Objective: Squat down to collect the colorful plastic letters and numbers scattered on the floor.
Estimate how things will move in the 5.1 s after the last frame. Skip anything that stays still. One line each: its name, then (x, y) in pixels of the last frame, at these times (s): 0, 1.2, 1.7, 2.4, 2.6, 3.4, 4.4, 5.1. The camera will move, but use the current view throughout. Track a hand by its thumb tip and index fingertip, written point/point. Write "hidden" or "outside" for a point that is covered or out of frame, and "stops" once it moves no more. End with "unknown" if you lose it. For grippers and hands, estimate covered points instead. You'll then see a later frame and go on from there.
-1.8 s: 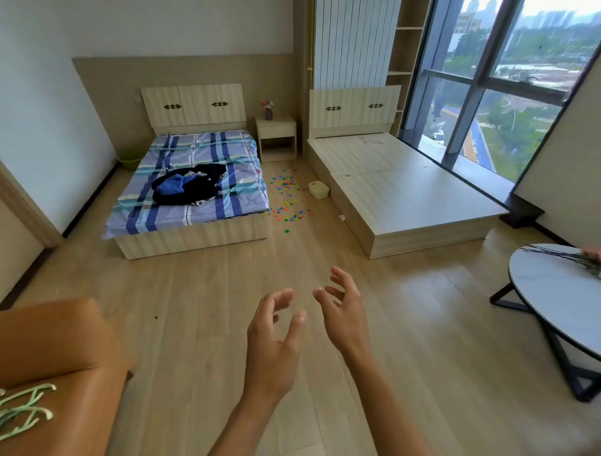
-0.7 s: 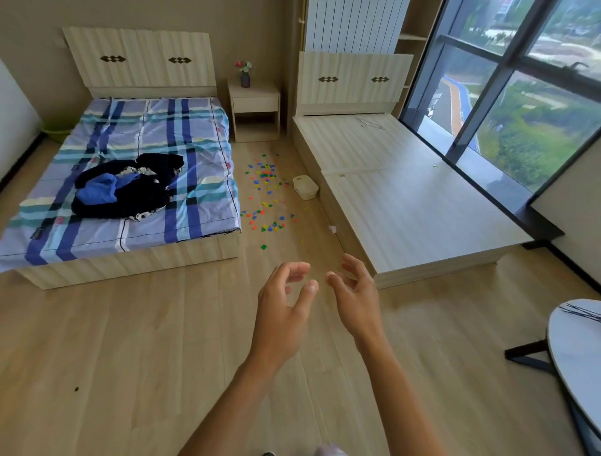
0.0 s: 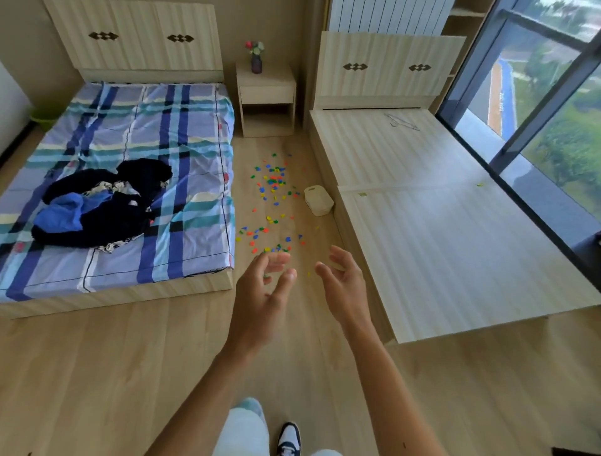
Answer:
left hand: (292, 269)/(295, 258) (298, 137)/(298, 138) (293, 194)/(293, 195) (283, 244)/(283, 243) (274, 250)/(274, 249) (266, 275)/(268, 270) (273, 253)/(272, 248) (274, 251)/(274, 249)
right hand: (318, 262)/(329, 244) (313, 150)/(315, 151) (303, 201)/(302, 199) (290, 251)/(289, 249) (299, 263)/(295, 261) (307, 272)/(308, 273) (288, 250)/(286, 247) (288, 250)/(285, 250)

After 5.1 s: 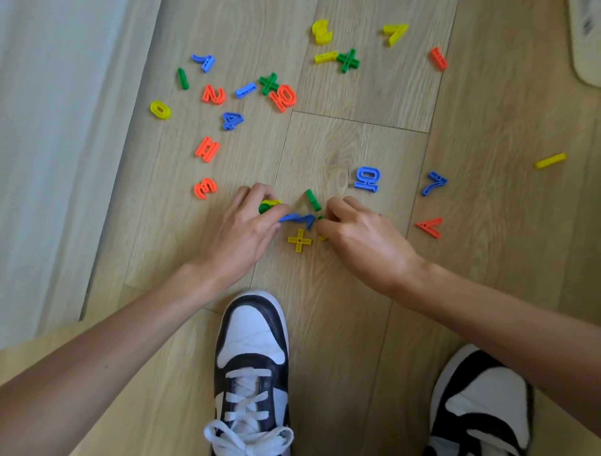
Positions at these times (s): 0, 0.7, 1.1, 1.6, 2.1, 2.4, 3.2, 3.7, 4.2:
handful of colorful plastic letters and numbers: (270, 208) (268, 194) (275, 189) (273, 216) (294, 224) (273, 212) (295, 209) (329, 210) (336, 219)
red plastic V-shaped sign: (429, 227) (429, 227) (429, 227) (429, 227) (429, 227) (429, 227) (429, 227) (429, 227) (438, 186)
left hand: (276, 220)/(284, 210) (273, 174)/(287, 172) (272, 160)/(302, 170) (289, 208)/(280, 216) (290, 227)/(288, 214) (289, 198)/(286, 209) (305, 167)/(325, 181) (336, 174)/(357, 199) (346, 184)/(363, 210)
right hand: (339, 236)/(328, 234) (301, 182)/(285, 172) (279, 200)/(279, 203) (298, 249)/(303, 205) (324, 228)/(311, 216) (328, 224)/(327, 225) (310, 208)/(312, 203) (427, 237)/(427, 227) (440, 191)/(440, 186)

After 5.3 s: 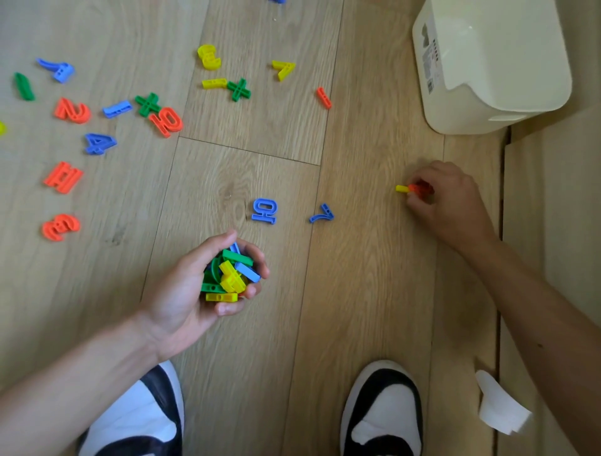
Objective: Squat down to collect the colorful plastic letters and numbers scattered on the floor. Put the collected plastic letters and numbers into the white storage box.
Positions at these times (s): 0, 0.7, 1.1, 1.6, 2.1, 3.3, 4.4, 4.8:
handful of colorful plastic letters and numbers: (228, 275) (225, 275) (215, 271) (206, 265) (208, 260) (511, 50) outside hidden
blue plastic number 10: (264, 211) (264, 211) (264, 211) (257, 212) (265, 206) (525, 55) hidden hidden
blue plastic number 7: (322, 213) (310, 223) (305, 231) hidden hidden hidden hidden hidden
yellow plastic bar: (403, 189) (305, 218) (303, 227) (251, 204) (248, 210) hidden hidden hidden
left hand: (242, 235)/(263, 265) (239, 237)/(259, 262) (231, 233)/(248, 258) (220, 226)/(239, 251) (220, 223)/(239, 247) (526, 19)/(508, 52) outside/(210, 14) (85, 161)/(85, 146)
right hand: (409, 194)/(411, 189) (319, 216)/(319, 215) (311, 217)/(314, 219) (266, 205)/(267, 200) (261, 216)/(263, 208) (521, 36)/(521, 51) (250, 67)/(236, 61) (102, 112)/(90, 106)

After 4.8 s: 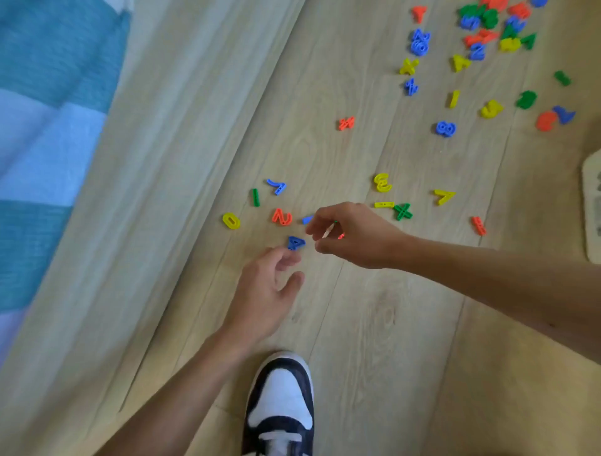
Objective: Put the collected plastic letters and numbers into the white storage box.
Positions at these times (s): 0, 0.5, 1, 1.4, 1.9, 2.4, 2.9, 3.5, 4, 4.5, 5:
handful of mostly red and blue plastic numbers: hidden (264, 299) (264, 297) (239, 222) (236, 218) (254, 225) (257, 199) (247, 198) (260, 205) (283, 217) (291, 225)
blue plastic number 4: (296, 243) (296, 243) (289, 242) (260, 267) (262, 275) (250, 223) hidden hidden (263, 212) hidden hidden
red plastic number 2: (282, 217) (282, 217) (282, 217) (282, 217) (282, 217) (282, 217) (282, 217) (275, 187) (266, 184) (284, 226) hidden
left hand: (301, 274)/(301, 262) (270, 313)/(265, 295) (258, 300)/(263, 297) (226, 231)/(238, 214) (239, 219)/(240, 208) (253, 194)/(270, 205) (251, 195)/(245, 192) (259, 197)/(256, 212) (252, 179)/(278, 192) (290, 194)/(294, 217) (294, 232)/(293, 228)
right hand: (320, 244)/(309, 234) (296, 251)/(274, 235) (296, 243)/(281, 239) (274, 264)/(267, 264) (276, 258)/(269, 263) (256, 214)/(258, 210) (288, 215)/(287, 214) (276, 186)/(275, 183) (263, 192)/(264, 187) (318, 214)/(311, 178) (337, 234)/(327, 211)

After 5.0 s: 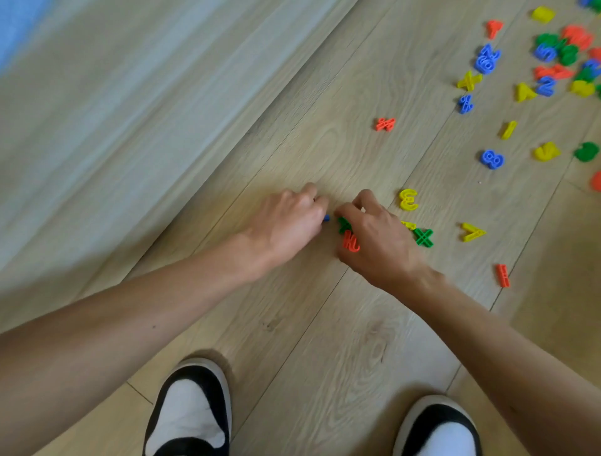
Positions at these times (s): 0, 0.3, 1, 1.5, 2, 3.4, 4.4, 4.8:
handful of mostly red and blue plastic numbers: (296, 219) (299, 225) (304, 238) (307, 220) (593, 181) outside stops
green plastic cross and red number 10: (348, 235) (348, 233) (358, 236) (378, 228) outside hidden hidden hidden
handful of yellow and green plastic numbers: hidden hidden hidden hidden hidden (442, 207) (444, 208) (443, 226)
left hand: (298, 228)/(298, 224) (299, 217)/(312, 217) (291, 231)/(297, 239) (315, 226)/(316, 222) outside (586, 183)/(572, 186) (423, 215)/(443, 205) (421, 249)/(431, 236)
right hand: (345, 243)/(341, 215) (344, 247)/(343, 216) (350, 250)/(354, 221) (361, 243)/(371, 213) outside (546, 235)/(561, 218) (487, 233)/(490, 226) (481, 236)/(478, 227)

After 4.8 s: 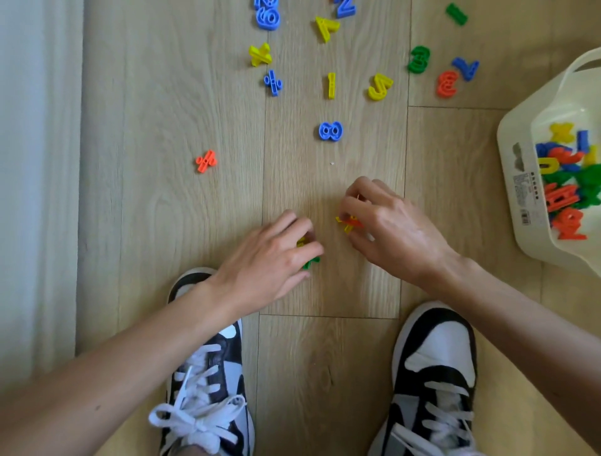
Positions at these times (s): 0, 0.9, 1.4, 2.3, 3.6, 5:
handful of yellow and green plastic numbers: (308, 254) (309, 190) (301, 178) (205, 148) (272, 27) (295, 56)
yellow plastic V-shaped sign: (346, 223) (333, 178) (317, 192) hidden hidden hidden
blue plastic number 8: (330, 131) (330, 131) (330, 131) (329, 120) (295, 85) (357, 63)
left hand: (309, 273)/(313, 253) (313, 190)/(322, 176) (300, 148)/(330, 156) (216, 146)/(201, 144) (274, 30)/(267, 17) (317, 52)/(313, 59)
right hand: (355, 227)/(348, 219) (332, 186)/(340, 173) (304, 191)/(297, 183) (331, 123)/(328, 110) (298, 84)/(289, 74) (349, 69)/(345, 44)

